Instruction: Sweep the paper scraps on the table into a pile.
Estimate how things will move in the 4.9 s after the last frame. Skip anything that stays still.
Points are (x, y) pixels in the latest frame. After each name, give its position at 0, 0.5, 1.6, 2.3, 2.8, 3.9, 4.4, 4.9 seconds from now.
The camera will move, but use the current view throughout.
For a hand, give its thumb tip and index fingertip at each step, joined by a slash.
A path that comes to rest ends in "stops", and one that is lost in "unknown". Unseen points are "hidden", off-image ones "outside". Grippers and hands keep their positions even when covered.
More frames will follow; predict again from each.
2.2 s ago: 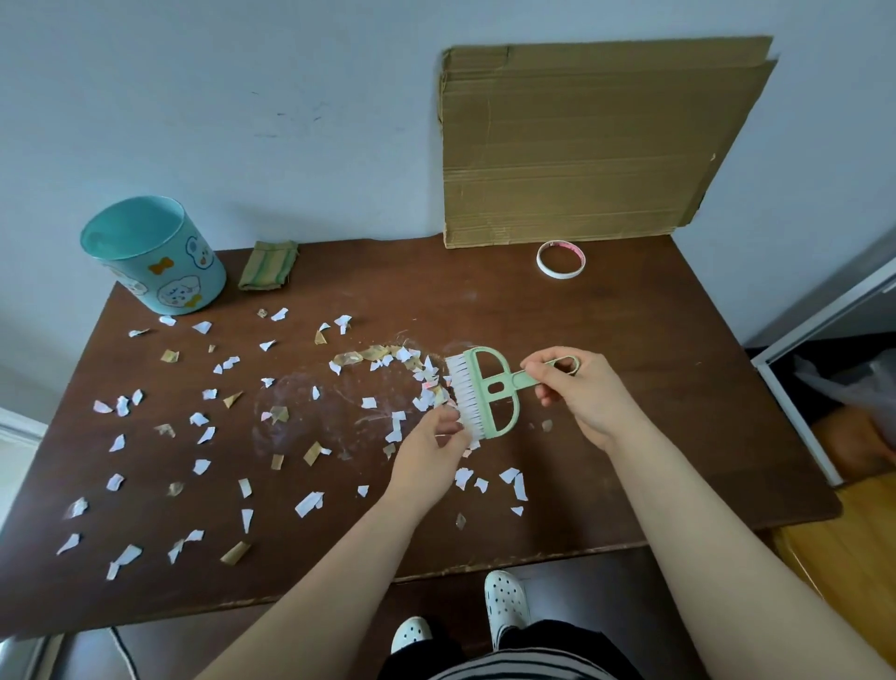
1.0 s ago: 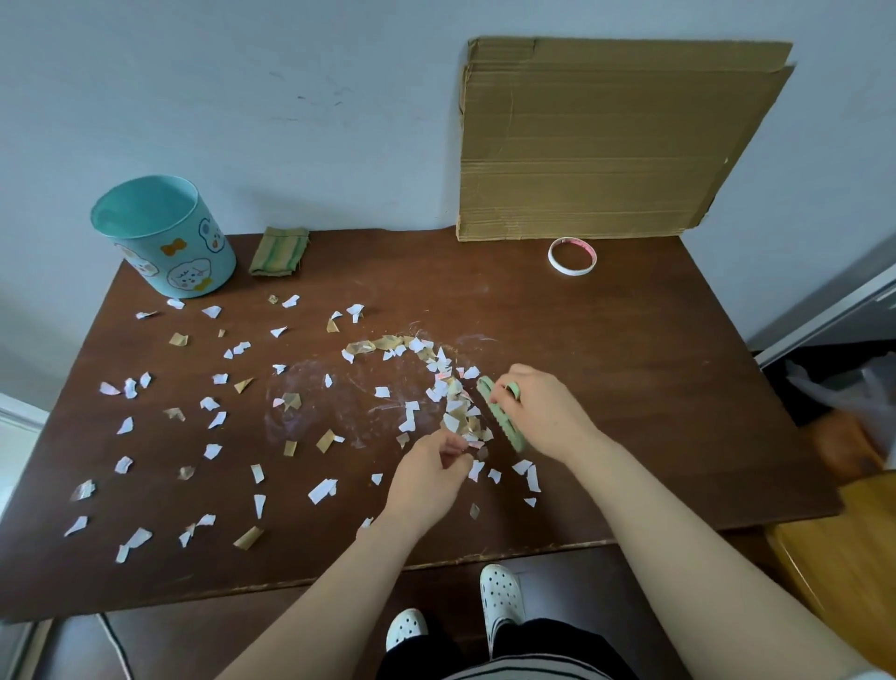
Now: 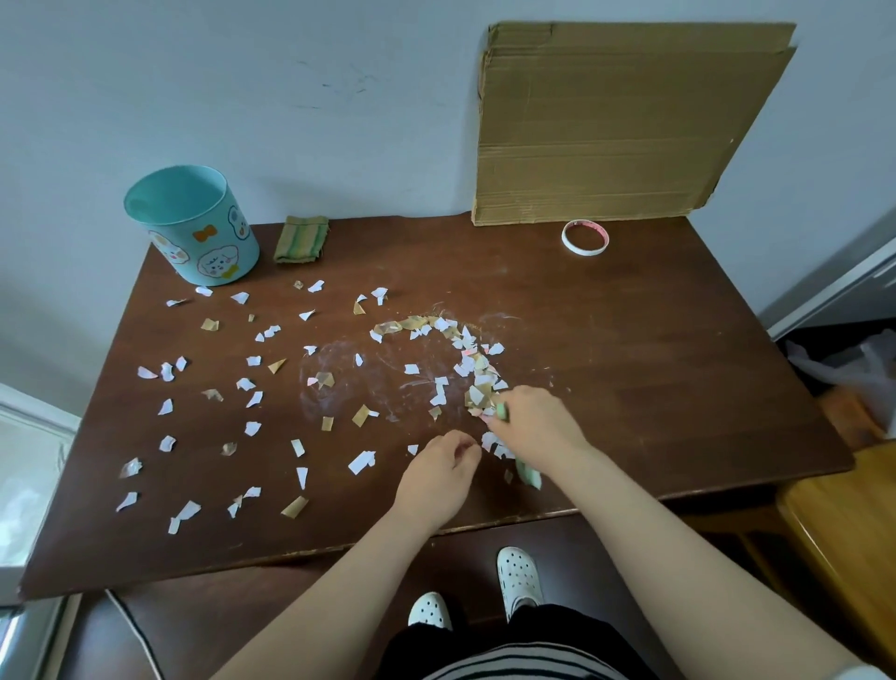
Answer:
small green hand brush: (518, 451) (498, 458) (564, 441) (556, 446) (536, 448) (559, 439) (559, 425) (557, 423)
left hand: (472, 441)/(477, 442) (449, 448)/(457, 451) (487, 455)/(494, 461) (484, 455)/(491, 458) (489, 462)/(494, 459) (505, 471)/(497, 465) (503, 462)/(499, 464) (498, 454)/(497, 461)
right hand: (489, 410)/(511, 427) (479, 415)/(496, 436) (588, 420)/(578, 424) (580, 425)/(571, 431) (558, 429)/(549, 436) (583, 422)/(573, 427) (582, 408)/(574, 412) (580, 405)/(571, 408)

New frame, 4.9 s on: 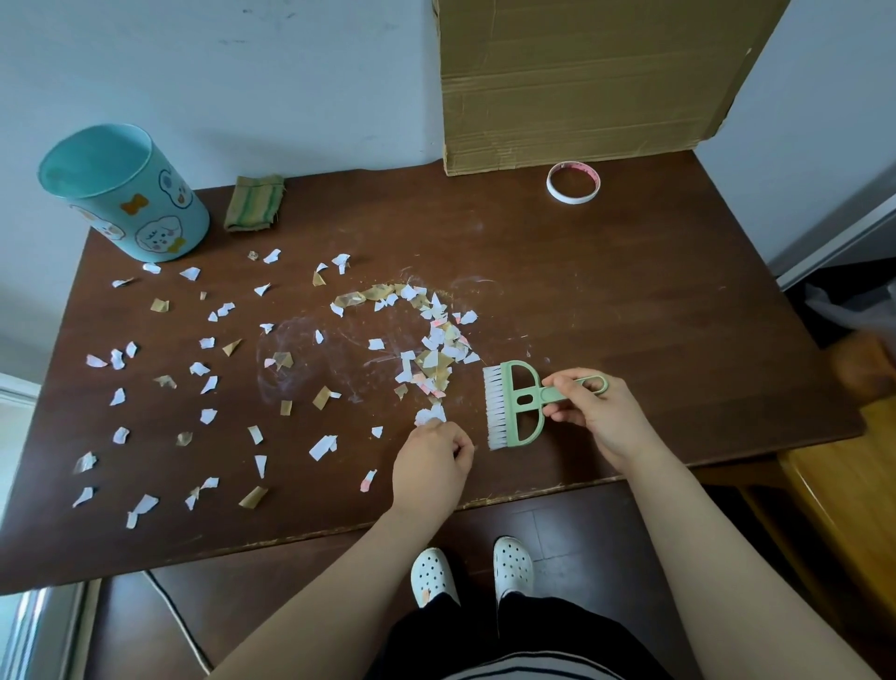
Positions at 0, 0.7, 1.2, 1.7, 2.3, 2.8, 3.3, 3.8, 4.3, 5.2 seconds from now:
small green hand brush: (529, 400) (510, 386) (516, 389) (524, 384) (522, 375) (522, 369) (549, 410) (381, 426) (346, 437) (436, 399)
left hand: (467, 434)/(467, 441) (416, 414)/(426, 401) (430, 413)/(415, 422) (428, 408)/(427, 414) (419, 396)/(423, 393) (413, 408)/(425, 401) (420, 390)/(425, 399) (340, 424)/(356, 450) (313, 435)/(331, 462) (334, 394)/(353, 413)
right hand: (555, 379)/(543, 384) (538, 364)/(526, 369) (545, 366)/(532, 370) (552, 363)/(538, 365) (550, 355)/(538, 358) (548, 349)/(536, 351) (534, 362)/(535, 371) (362, 409)/(375, 426) (332, 429)/(343, 445) (427, 357)/(434, 381)

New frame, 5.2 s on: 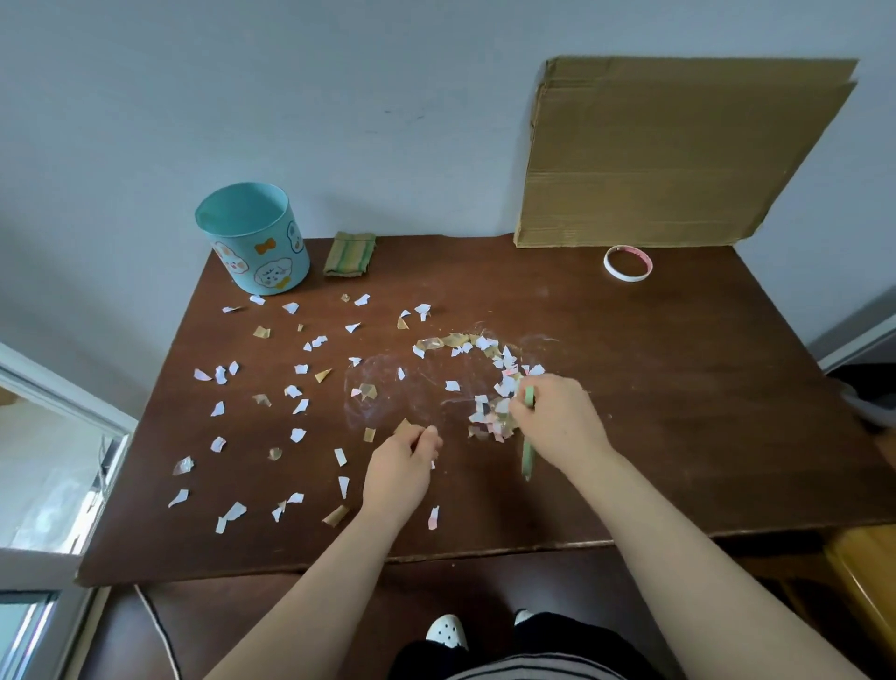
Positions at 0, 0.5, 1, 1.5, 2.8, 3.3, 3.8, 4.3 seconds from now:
small green hand brush: (528, 435) (465, 409) (525, 376) (558, 368) (557, 327) (554, 320) (547, 328) (522, 330)
pile of white and brown paper scraps: (504, 387) (510, 366) (496, 354) (480, 368) (468, 364) (472, 364) (474, 370) (462, 386)
left hand: (427, 423)/(441, 443) (437, 404)/(449, 429) (463, 389)/(473, 407) (465, 385)/(471, 405) (473, 364)/(473, 386) (475, 362)/(481, 383) (466, 366)/(472, 383) (452, 360)/(457, 379)
right hand: (519, 397)/(530, 418) (452, 401)/(457, 420) (517, 370)/(519, 380) (547, 354)/(549, 366) (548, 311)/(551, 326) (549, 309)/(549, 323) (541, 317)/(541, 335) (516, 318)/(521, 343)

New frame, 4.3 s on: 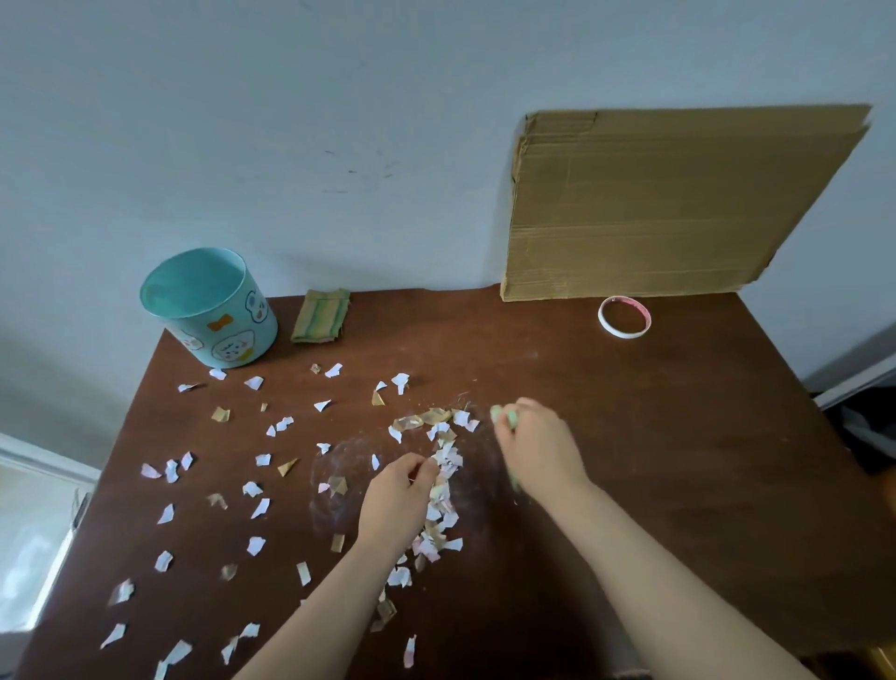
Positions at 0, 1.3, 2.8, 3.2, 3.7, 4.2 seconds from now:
small green hand brush: (507, 423) (508, 384) (469, 408) (429, 411) (436, 401) (440, 412)
pile of white and brown paper scraps: (441, 484) (435, 489) (432, 498) (426, 501) (424, 509) (418, 513)
left hand: (429, 455)/(436, 476) (426, 453)/(432, 470) (421, 446)/(425, 466) (403, 446)/(410, 466) (398, 448)/(403, 472) (386, 459)/(392, 474)
right hand: (499, 409)/(505, 439) (504, 376)/(509, 392) (464, 399)/(478, 427) (429, 405)/(438, 420) (433, 397)/(440, 406) (437, 405)/(444, 416)

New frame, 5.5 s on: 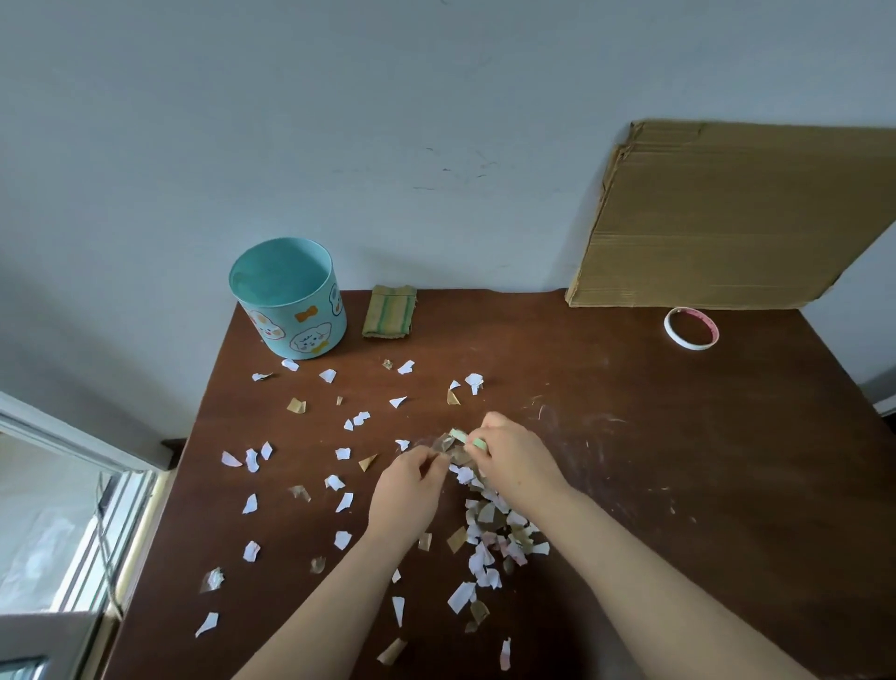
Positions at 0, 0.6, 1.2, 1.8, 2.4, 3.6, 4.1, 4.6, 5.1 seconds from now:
small green hand brush: (469, 440) (455, 400) (452, 398) (513, 384) (495, 379) (401, 385) (378, 371) (422, 375) (470, 388)
pile of white and brown paper scraps: (491, 526) (496, 515) (496, 511) (498, 510) (498, 510) (493, 502) (483, 505) (489, 503) (489, 510)
left hand: (440, 449)/(443, 464) (425, 431)/(428, 441) (433, 430)/(435, 437) (454, 421)/(453, 417) (448, 422)/(449, 421) (383, 437)/(387, 434) (376, 437)/(380, 434) (379, 445)/(382, 451) (387, 454)/(391, 462)
right hand: (470, 434)/(477, 448) (453, 405)/(453, 406) (449, 396)/(454, 405) (532, 359)/(521, 370) (509, 351)/(500, 362) (399, 379)/(407, 391) (378, 372)/(381, 375) (420, 373)/(418, 375) (471, 386)/(464, 391)

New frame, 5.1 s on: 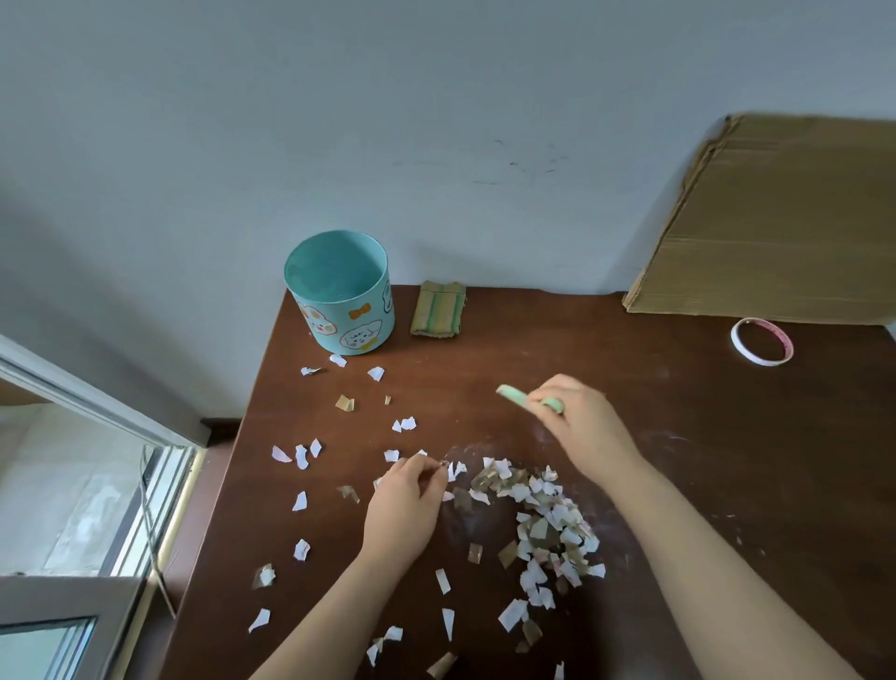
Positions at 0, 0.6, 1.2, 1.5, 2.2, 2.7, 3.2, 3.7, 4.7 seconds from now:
small green hand brush: (529, 400) (551, 425) (577, 448) (488, 482) (523, 467) (498, 487) (547, 501) (618, 514) (578, 541)
pile of white and brown paper scraps: (545, 529) (542, 536) (541, 538) (513, 543) (525, 544) (511, 545) (508, 534) (502, 545) (470, 551)
left hand: (440, 461)/(442, 469) (449, 477)/(452, 487) (457, 504)/(460, 508) (453, 510)/(455, 513) (471, 505)/(473, 513) (461, 524)/(462, 538) (478, 545)/(478, 553) (490, 573)/(492, 580) (483, 590)/(485, 597)
right hand: (531, 398)/(523, 401) (554, 421)/(547, 428) (580, 444)/(576, 442) (491, 476)/(484, 480) (528, 461)/(520, 462) (500, 484)/(494, 485) (541, 495)/(542, 504) (616, 503)/(618, 517) (561, 525)/(563, 552)

